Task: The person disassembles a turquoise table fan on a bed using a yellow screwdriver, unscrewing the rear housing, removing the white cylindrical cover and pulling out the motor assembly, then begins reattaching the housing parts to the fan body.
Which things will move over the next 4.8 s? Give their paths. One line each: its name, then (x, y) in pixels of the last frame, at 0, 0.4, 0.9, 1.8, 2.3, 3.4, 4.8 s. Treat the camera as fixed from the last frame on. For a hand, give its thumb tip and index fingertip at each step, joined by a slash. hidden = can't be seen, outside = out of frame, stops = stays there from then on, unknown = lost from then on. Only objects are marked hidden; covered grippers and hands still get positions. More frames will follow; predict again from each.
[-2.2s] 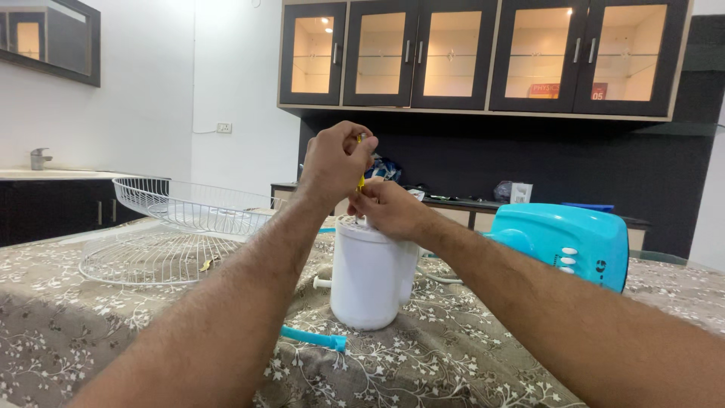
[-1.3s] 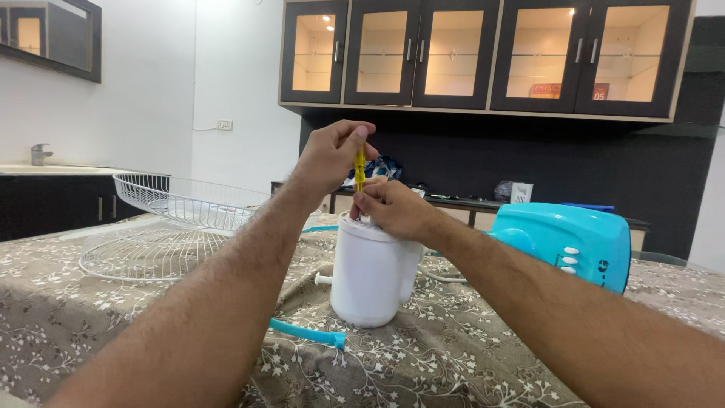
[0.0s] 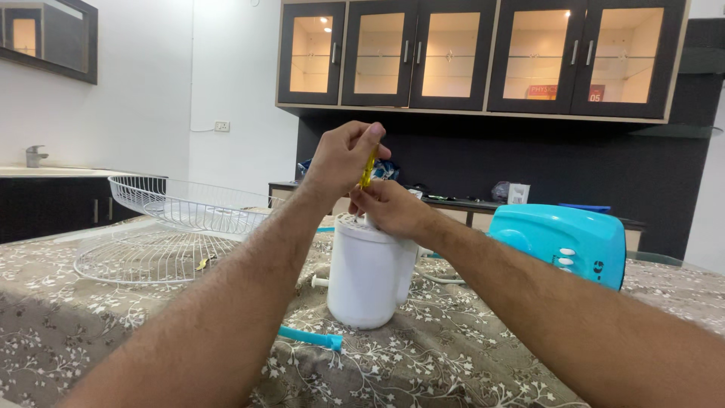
yellow screwdriver: (367, 175) (368, 181) (362, 177) (360, 181) (359, 181) (367, 178) (447, 177)
left hand: (381, 125)/(382, 137) (388, 141)/(369, 146) (373, 127)/(371, 121) (375, 143)/(355, 140) (366, 130)/(367, 133) (383, 144)/(373, 136) (406, 240)/(371, 214)
right hand: (353, 189)/(351, 209) (353, 191)/(354, 214) (352, 193)/(353, 215) (350, 200)/(352, 220) (351, 200)/(354, 220) (350, 193)/(346, 205) (423, 183)/(417, 188)

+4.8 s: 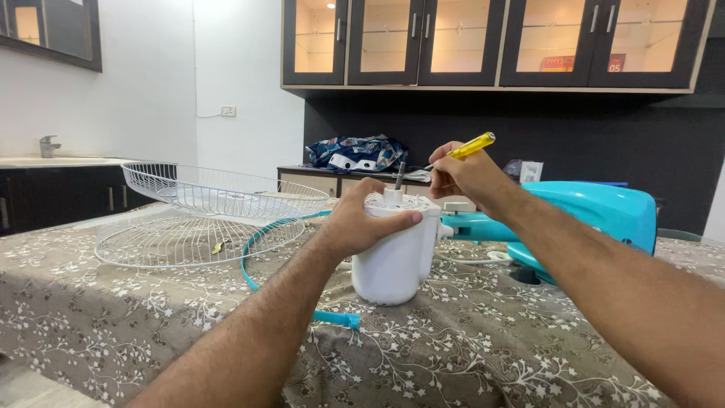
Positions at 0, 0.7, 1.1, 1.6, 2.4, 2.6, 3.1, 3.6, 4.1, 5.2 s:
yellow screwdriver: (460, 152) (446, 146) (433, 151) (428, 151) (418, 156) (416, 155) (418, 155) (424, 157) (426, 159) (470, 212)
left hand: (418, 217)/(381, 192) (408, 167)/(404, 176) (407, 169)/(404, 175) (419, 189)/(406, 190) (414, 185)/(405, 193) (415, 183)/(408, 193) (415, 182)/(410, 184) (415, 180)/(409, 183) (402, 148)/(415, 176) (423, 222)/(388, 179)
right hand: (434, 159)/(428, 164) (435, 161)/(428, 164) (425, 169)/(418, 175) (419, 170)/(413, 179) (410, 135)/(412, 132) (408, 132)/(415, 134) (406, 118)/(415, 135) (414, 127)/(426, 141) (423, 134)/(426, 141) (488, 203)/(472, 211)

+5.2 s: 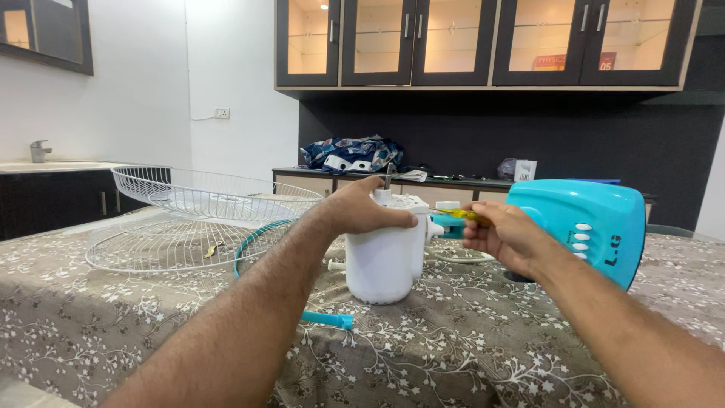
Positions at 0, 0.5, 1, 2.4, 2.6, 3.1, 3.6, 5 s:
yellow screwdriver: (459, 213) (445, 219) (449, 235) (420, 211) (420, 221) (414, 244) (407, 234) (423, 184)
turquoise table fan with white motor housing: (458, 228) (458, 228) (458, 228) (514, 211) (476, 230) (481, 225) (484, 222) (487, 230)
round white perforated motor cover: (394, 203) (394, 203) (394, 203) (394, 203) (394, 203) (394, 203) (394, 203) (397, 184)
left hand: (412, 224)/(376, 181) (410, 229)/(377, 181) (396, 229)/(374, 193) (398, 250)/(354, 184) (389, 226)/(356, 187) (410, 250)/(362, 202) (406, 248)/(363, 207) (428, 256)/(359, 194)
right hand: (476, 204)/(461, 212) (448, 200)/(443, 215) (462, 231)/(468, 262) (423, 218)/(434, 224) (419, 232)/(428, 243) (418, 256)/(425, 263) (405, 244)/(418, 252) (425, 193)/(452, 215)

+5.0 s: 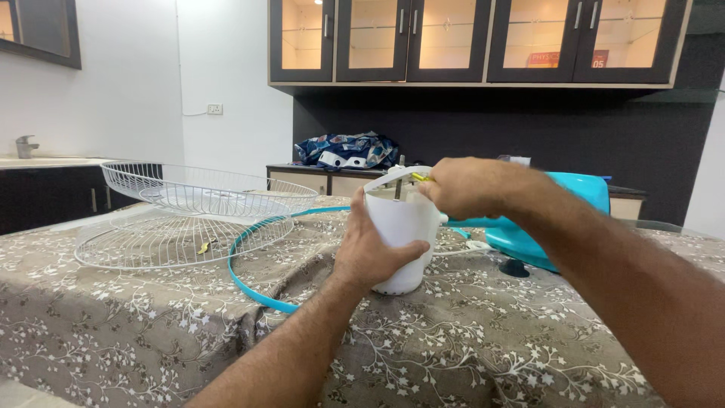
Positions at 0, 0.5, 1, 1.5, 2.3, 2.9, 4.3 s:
yellow screwdriver: (420, 177) (442, 240) (439, 240) (437, 243) (517, 214) (540, 225) (523, 238)
round white perforated motor cover: (397, 175) (398, 191) (407, 185) (397, 177) (465, 148) (489, 247) (478, 260)
left hand: (426, 250)/(357, 188) (397, 198)/(378, 191) (408, 186)/(391, 201) (412, 186)/(379, 171) (485, 156)/(444, 149) (467, 229)/(489, 249) (462, 256)/(465, 267)
right hand: (423, 186)/(449, 208) (435, 243)/(440, 249) (420, 243)/(440, 208) (418, 250)/(431, 214) (496, 216)/(499, 212) (517, 232)/(517, 243) (495, 255)/(504, 262)

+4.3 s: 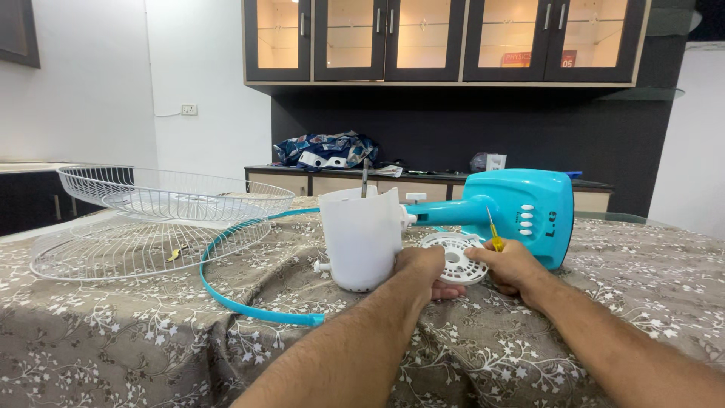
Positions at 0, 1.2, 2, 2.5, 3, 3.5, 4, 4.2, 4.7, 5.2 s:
yellow screwdriver: (495, 235) (501, 235) (439, 233) (442, 231) (455, 220) (440, 227) (444, 222) (449, 222) stops
turquoise table fan with white motor housing: (451, 213) (451, 213) (447, 215) (448, 218) (464, 207) (462, 213) (463, 209) (466, 207) stops
round white perforated motor cover: (452, 257) (469, 256) hidden hidden hidden hidden hidden hidden hidden hidden
left hand: (437, 254)/(441, 265) (443, 221)/(441, 201) (381, 249)/(330, 212) (381, 282)/(358, 196) (370, 286)/(358, 206) (348, 256)/(340, 211) (361, 216)/(354, 244) (376, 208)/(387, 242) (372, 217)/(317, 224) (358, 208)/(379, 228)
right hand: (469, 252)/(478, 259) (485, 237)/(495, 261) (424, 214)/(413, 237) (428, 217)/(425, 235) (431, 212)/(429, 222) (416, 224)/(409, 242) (416, 221)/(408, 235) (423, 217)/(415, 228) (424, 214)/(416, 227) (426, 211)/(416, 225)

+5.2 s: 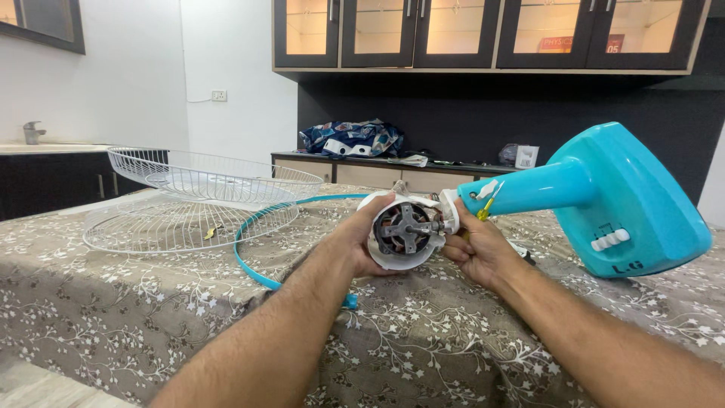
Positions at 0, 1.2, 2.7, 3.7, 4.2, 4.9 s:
turquoise table fan with white motor housing: (510, 193) (514, 192) (507, 188) (505, 184) (496, 182) (500, 189)
left hand: (390, 193)/(410, 214) (394, 208)/(359, 210) (341, 183)/(380, 196) (377, 184)/(353, 186) (362, 195)/(368, 204) (363, 186)/(356, 173)

